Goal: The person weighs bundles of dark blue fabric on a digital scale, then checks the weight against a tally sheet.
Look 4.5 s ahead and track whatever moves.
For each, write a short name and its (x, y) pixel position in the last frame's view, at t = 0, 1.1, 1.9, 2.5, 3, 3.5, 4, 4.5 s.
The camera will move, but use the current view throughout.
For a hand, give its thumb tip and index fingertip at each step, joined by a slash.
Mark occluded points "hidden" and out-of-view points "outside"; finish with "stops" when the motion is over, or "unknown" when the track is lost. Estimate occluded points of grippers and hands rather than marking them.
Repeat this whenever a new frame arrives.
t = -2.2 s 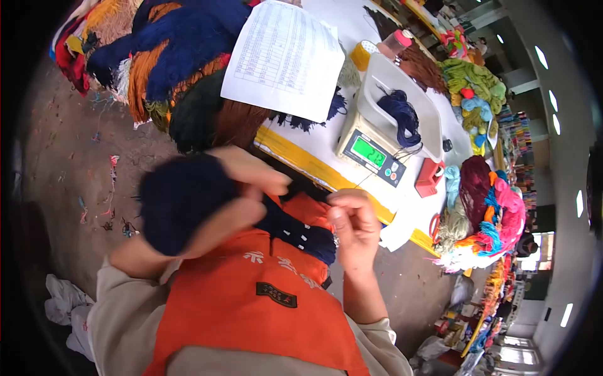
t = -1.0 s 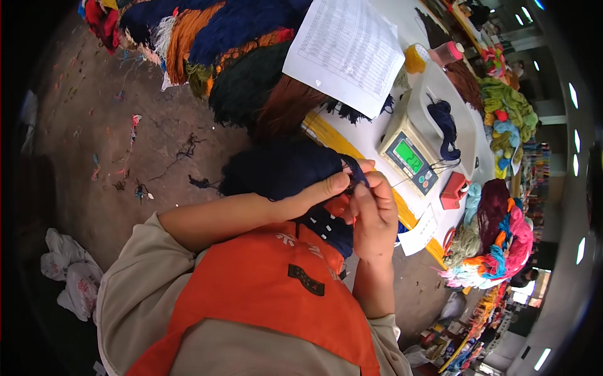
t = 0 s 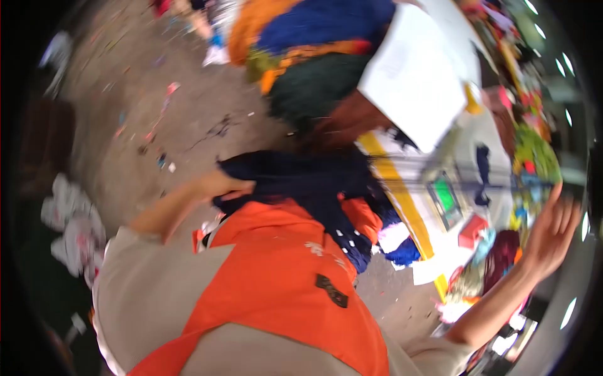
large navy yarn hank: (269, 174) (242, 142) (395, 270) (401, 269) (397, 263) (386, 250) (398, 228) (396, 170)
small navy yarn bundle: (482, 171) (483, 170) (413, 285) (406, 282) (406, 269) (410, 269) (426, 262) (389, 248)
small white label: hidden hidden hidden (438, 292) (420, 277) (420, 268) (433, 261) (374, 215)
left hand: (251, 185)/(242, 194) (219, 121)/(215, 139) (402, 291)/(424, 283) (406, 286)/(422, 279) (406, 287)/(436, 256) (416, 272)/(411, 266) (428, 266)/(412, 261) (420, 208)/(401, 209)
right hand: (574, 211)/(566, 229) (476, 204)/(493, 197) (428, 280)/(429, 281) (435, 284)/(439, 287) (424, 282)/(440, 270) (419, 272)/(434, 262) (425, 263)/(441, 259) (425, 286)/(424, 282)

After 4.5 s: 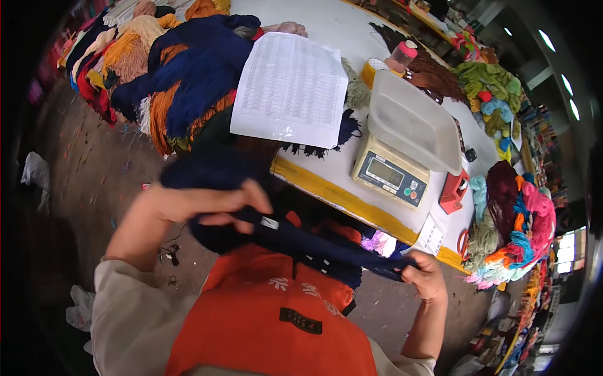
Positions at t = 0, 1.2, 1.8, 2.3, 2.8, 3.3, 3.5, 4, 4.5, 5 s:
large navy yarn hank: (212, 179) (225, 178) (254, 188) (262, 188) (190, 190) (152, 178) (116, 168) (114, 178) (144, 208) (246, 265)
small navy yarn bundle: hidden hidden hidden (345, 179) (351, 226) (387, 279) (400, 282) (486, 206) (470, 83) (406, 128)
left hand: (246, 196)/(257, 206) (292, 198)/(306, 170) (309, 198)/(318, 189) (314, 208)/(327, 194) (130, 134)/(139, 149) (77, 110)/(77, 113) (65, 127)/(67, 129) (105, 176)/(130, 139) (154, 220)/(172, 226) (299, 313)/(294, 306)
right hand: (400, 271)/(399, 267) (295, 198)/(306, 188) (323, 201)/(320, 198) (343, 193)/(344, 191) (413, 244)/(407, 244) (443, 284)/(436, 291) (448, 292)/(442, 298) unknown

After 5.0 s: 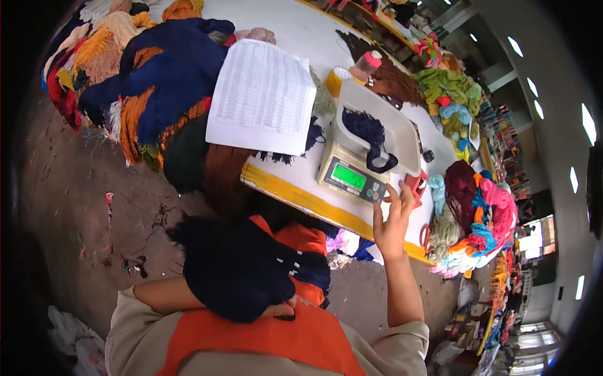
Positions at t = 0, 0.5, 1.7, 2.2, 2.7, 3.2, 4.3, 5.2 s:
large navy yarn hank: (234, 271) (244, 279) (248, 225) (249, 217) (142, 188) (249, 235) (282, 247) (277, 254)
small navy yarn bundle: (369, 134) (369, 134) (338, 166) (336, 167) (363, 235) (314, 257) (341, 266) (328, 280)
left hand: (290, 310)/(283, 304) (305, 305)/(303, 297) (292, 213)/(314, 206) (294, 227)/(302, 215) (77, 133)/(88, 108) (309, 263)/(330, 235) (316, 261)/(329, 253) (319, 278)/(335, 253)
right hand: (380, 205)/(390, 186) (381, 192)/(388, 172) (299, 225)/(299, 210) (309, 226)/(303, 221) (373, 290)/(376, 289) (316, 268)/(319, 264) (390, 241)/(396, 235) (328, 270)/(327, 265)

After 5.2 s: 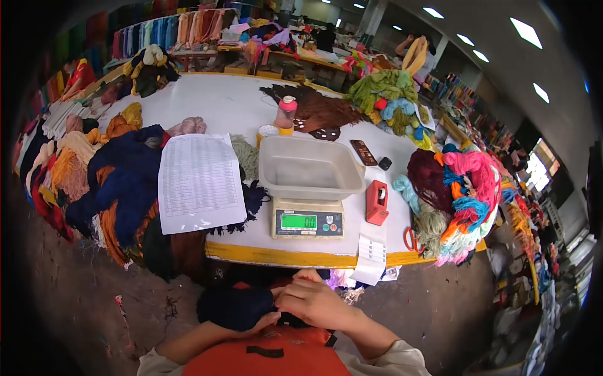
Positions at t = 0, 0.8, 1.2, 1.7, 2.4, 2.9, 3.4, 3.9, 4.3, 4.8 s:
large navy yarn hank: (236, 306) (225, 301) (220, 296) (218, 295) (131, 289) (175, 280) (184, 274) (152, 278) (116, 289) (87, 276)
small navy yarn bundle: (290, 318) (278, 299) (276, 297) (271, 296) hidden hidden hidden hidden hidden hidden
small navy yarn bundle: hidden hidden hidden hidden hidden hidden (225, 262) (243, 279) (331, 309) (362, 241)
small white label: hidden (266, 305) (264, 296) (256, 292) hidden hidden hidden hidden hidden hidden
left hand: (280, 318)/(289, 293) (260, 304)/(254, 302) (255, 301)/(253, 311) (252, 294)/(251, 290) (126, 268)/(128, 254) (209, 305)/(216, 264) (212, 273)/(217, 267) (108, 241)/(116, 249) (29, 224)/(29, 227) (87, 286)/(103, 276)
right hand: (288, 310)/(282, 305) (270, 301)/(268, 292) (266, 301)/(268, 293) (272, 301)/(271, 285) (340, 304)/(335, 302) (209, 286)/(209, 277) (230, 272)/(230, 269) (298, 284)/(300, 289) (392, 287)/(393, 296) (480, 164)/(468, 163)

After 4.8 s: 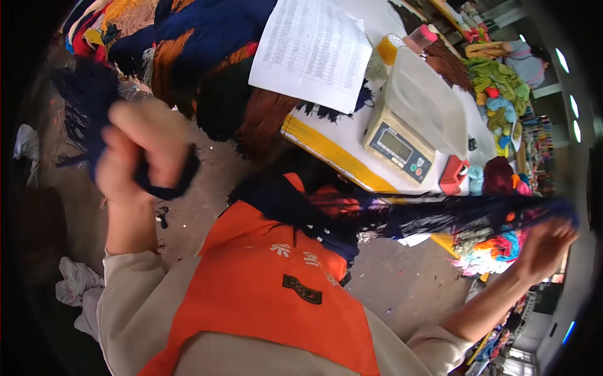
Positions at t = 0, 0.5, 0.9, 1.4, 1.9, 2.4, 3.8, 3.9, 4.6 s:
large navy yarn hank: (99, 118) (190, 187) (194, 224) (259, 241) (261, 230) (303, 199) (322, 209) (337, 227) (318, 199)
small navy yarn bundle: (462, 212) (495, 84) (430, 107) (433, 113) (438, 115) (418, 146) (359, 241) (369, 249) (380, 238)
left hand: (93, 137)/(132, 119) (231, 194)/(236, 210) (237, 316)/(308, 235) (307, 291)/(313, 293) (318, 259)/(327, 259) (346, 199)/(356, 186) (343, 239)/(370, 203) (366, 261)/(389, 237) (352, 214)/(366, 203)

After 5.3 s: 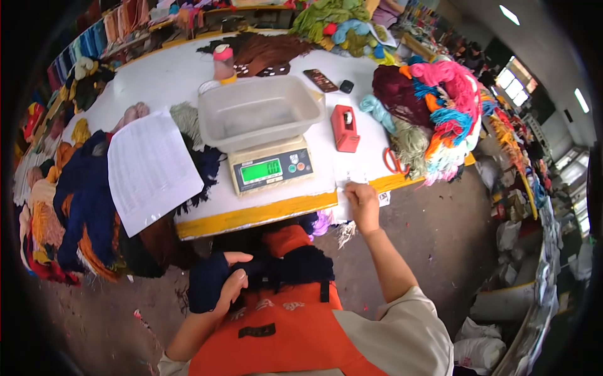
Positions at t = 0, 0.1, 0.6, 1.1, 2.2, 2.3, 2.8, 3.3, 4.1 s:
large navy yarn hank: (207, 282) (209, 282) (218, 288) (214, 295) (205, 288) (205, 289) (186, 287) (122, 300) (154, 279)
small navy yarn bundle: (283, 268) (286, 269) (272, 287) (258, 267) (259, 277) (257, 274) (247, 271) (275, 277) hidden
small white label: hidden (340, 195) (257, 283) hidden (236, 284) (238, 278) hidden hidden hidden
left hand: (242, 273)/(247, 260) (244, 275)/(249, 259) (258, 286)/(259, 255) (247, 279)/(243, 263) (236, 286)/(242, 302) (236, 283)/(243, 297) (219, 275)/(219, 271) (100, 282)/(107, 279) (165, 270)/(177, 253)
right hand: (347, 194)/(350, 190) (344, 199)/(346, 197) (259, 277)/(252, 270) (249, 274)/(244, 255) (246, 286)/(247, 278) (245, 284)/(246, 272) (272, 273)/(265, 259) (365, 252)/(366, 244) (186, 268)/(183, 262)

